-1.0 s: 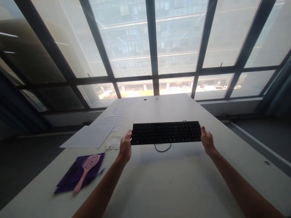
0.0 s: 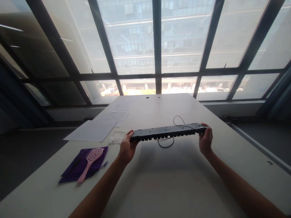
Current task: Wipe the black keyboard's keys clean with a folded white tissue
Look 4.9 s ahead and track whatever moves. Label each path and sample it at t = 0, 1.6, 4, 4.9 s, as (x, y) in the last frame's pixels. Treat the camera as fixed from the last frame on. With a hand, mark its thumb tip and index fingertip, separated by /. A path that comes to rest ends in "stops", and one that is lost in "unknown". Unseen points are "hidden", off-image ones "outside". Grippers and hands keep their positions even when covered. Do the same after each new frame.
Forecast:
black keyboard: (168, 131) (169, 127) (170, 123) (166, 131)
right hand: (209, 128)/(203, 124) (137, 131)/(143, 119) (214, 114)/(202, 116) (189, 116)/(189, 122)

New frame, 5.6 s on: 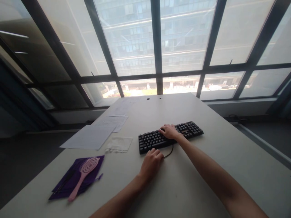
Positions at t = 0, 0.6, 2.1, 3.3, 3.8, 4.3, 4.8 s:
black keyboard: (172, 135) (173, 135) (170, 143) (172, 146) (172, 144) (173, 148) (174, 145)
left hand: (161, 157)/(162, 160) (143, 153)/(139, 138) (149, 154)/(141, 140) (145, 162)/(138, 145) (145, 158)/(139, 144) (143, 155)/(137, 144) (143, 154)/(139, 143)
right hand: (159, 130)/(160, 130) (159, 130)/(163, 131) (198, 139)/(205, 134) (206, 141)/(208, 137) (209, 136)/(206, 135) (212, 135)/(208, 136) (211, 135)/(207, 135)

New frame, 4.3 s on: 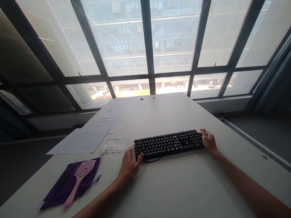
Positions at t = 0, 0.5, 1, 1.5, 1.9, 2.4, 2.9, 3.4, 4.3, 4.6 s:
left hand: (140, 153)/(134, 143) (141, 152)/(136, 142) (150, 162)/(150, 164) (145, 160)/(144, 164) (136, 158)/(134, 159) (127, 150)/(128, 146) (145, 162)/(139, 141) (143, 156)/(134, 142) (141, 157)/(134, 144) (141, 156)/(132, 145)
right hand: (203, 129)/(199, 130) (201, 129)/(198, 129) (165, 149)/(161, 140) (153, 158)/(143, 135) (154, 153)/(145, 131) (148, 162)/(141, 137) (161, 127)/(162, 132) (160, 130)/(162, 132) (189, 136)/(194, 131) (190, 133)/(193, 128)

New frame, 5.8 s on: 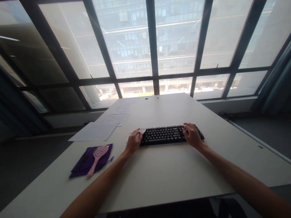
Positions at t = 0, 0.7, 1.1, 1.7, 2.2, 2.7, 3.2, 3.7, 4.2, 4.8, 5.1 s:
folded white tissue: (137, 133) (137, 138) (139, 138) (141, 139) (147, 136) (147, 136) (147, 135) (150, 134) (149, 135) (148, 136) (146, 135)
left hand: (141, 134)/(142, 134) (146, 140)/(145, 134) (152, 142)/(150, 134) (144, 140)/(146, 135) (146, 140)/(147, 135) (145, 140)/(144, 133) (144, 142)/(143, 134) (145, 143)/(143, 135) (144, 143)/(143, 135) (148, 146)/(149, 136) (148, 146)/(147, 133)
right hand: (183, 129)/(181, 126) (194, 124)/(192, 124) (183, 127)/(181, 123) (145, 143)/(145, 136) (149, 140)/(149, 133) (150, 141)/(147, 135) (150, 142)/(148, 135) (149, 146)/(147, 136) (148, 141)/(148, 131) (146, 147)/(146, 137) (144, 143)/(146, 133)

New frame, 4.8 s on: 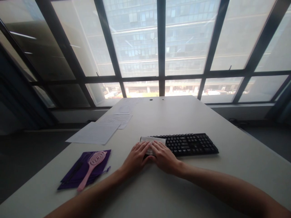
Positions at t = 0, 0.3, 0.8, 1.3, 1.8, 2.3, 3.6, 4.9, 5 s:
left hand: (151, 156)/(152, 143) (151, 156)/(150, 140) (152, 156)/(150, 138) (152, 158)/(150, 139) (146, 151)/(151, 142) (145, 154)/(149, 142) (148, 153)/(152, 142) stops
right hand: (149, 158)/(149, 144) (147, 152)/(149, 140) (146, 151)/(148, 138) (146, 157)/(149, 140) (151, 150)/(152, 139) (150, 152)/(149, 141) (152, 153)/(152, 141) stops

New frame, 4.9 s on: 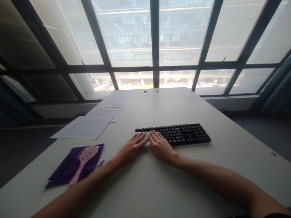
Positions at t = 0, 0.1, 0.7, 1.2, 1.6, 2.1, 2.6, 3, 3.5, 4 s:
folded white tissue: (147, 139) (147, 139) (147, 138) (147, 138) (149, 137) (148, 135) (148, 137) (148, 134) stops
left hand: (143, 146)/(150, 138) (143, 146)/(150, 138) (143, 145)/(148, 135) (146, 148)/(148, 135) (144, 145)/(149, 135) (145, 145)/(146, 134) (145, 145)/(148, 138) (145, 145)/(146, 133) (150, 140)/(151, 129) (150, 142)/(150, 128)
right hand: (149, 146)/(148, 135) (149, 146)/(147, 135) (150, 146)/(144, 138) (146, 147)/(144, 138) (151, 142)/(148, 135) (145, 149)/(144, 137) (145, 148)/(147, 137) (145, 144)/(148, 133) (145, 139)/(148, 128) (145, 139)/(146, 128)

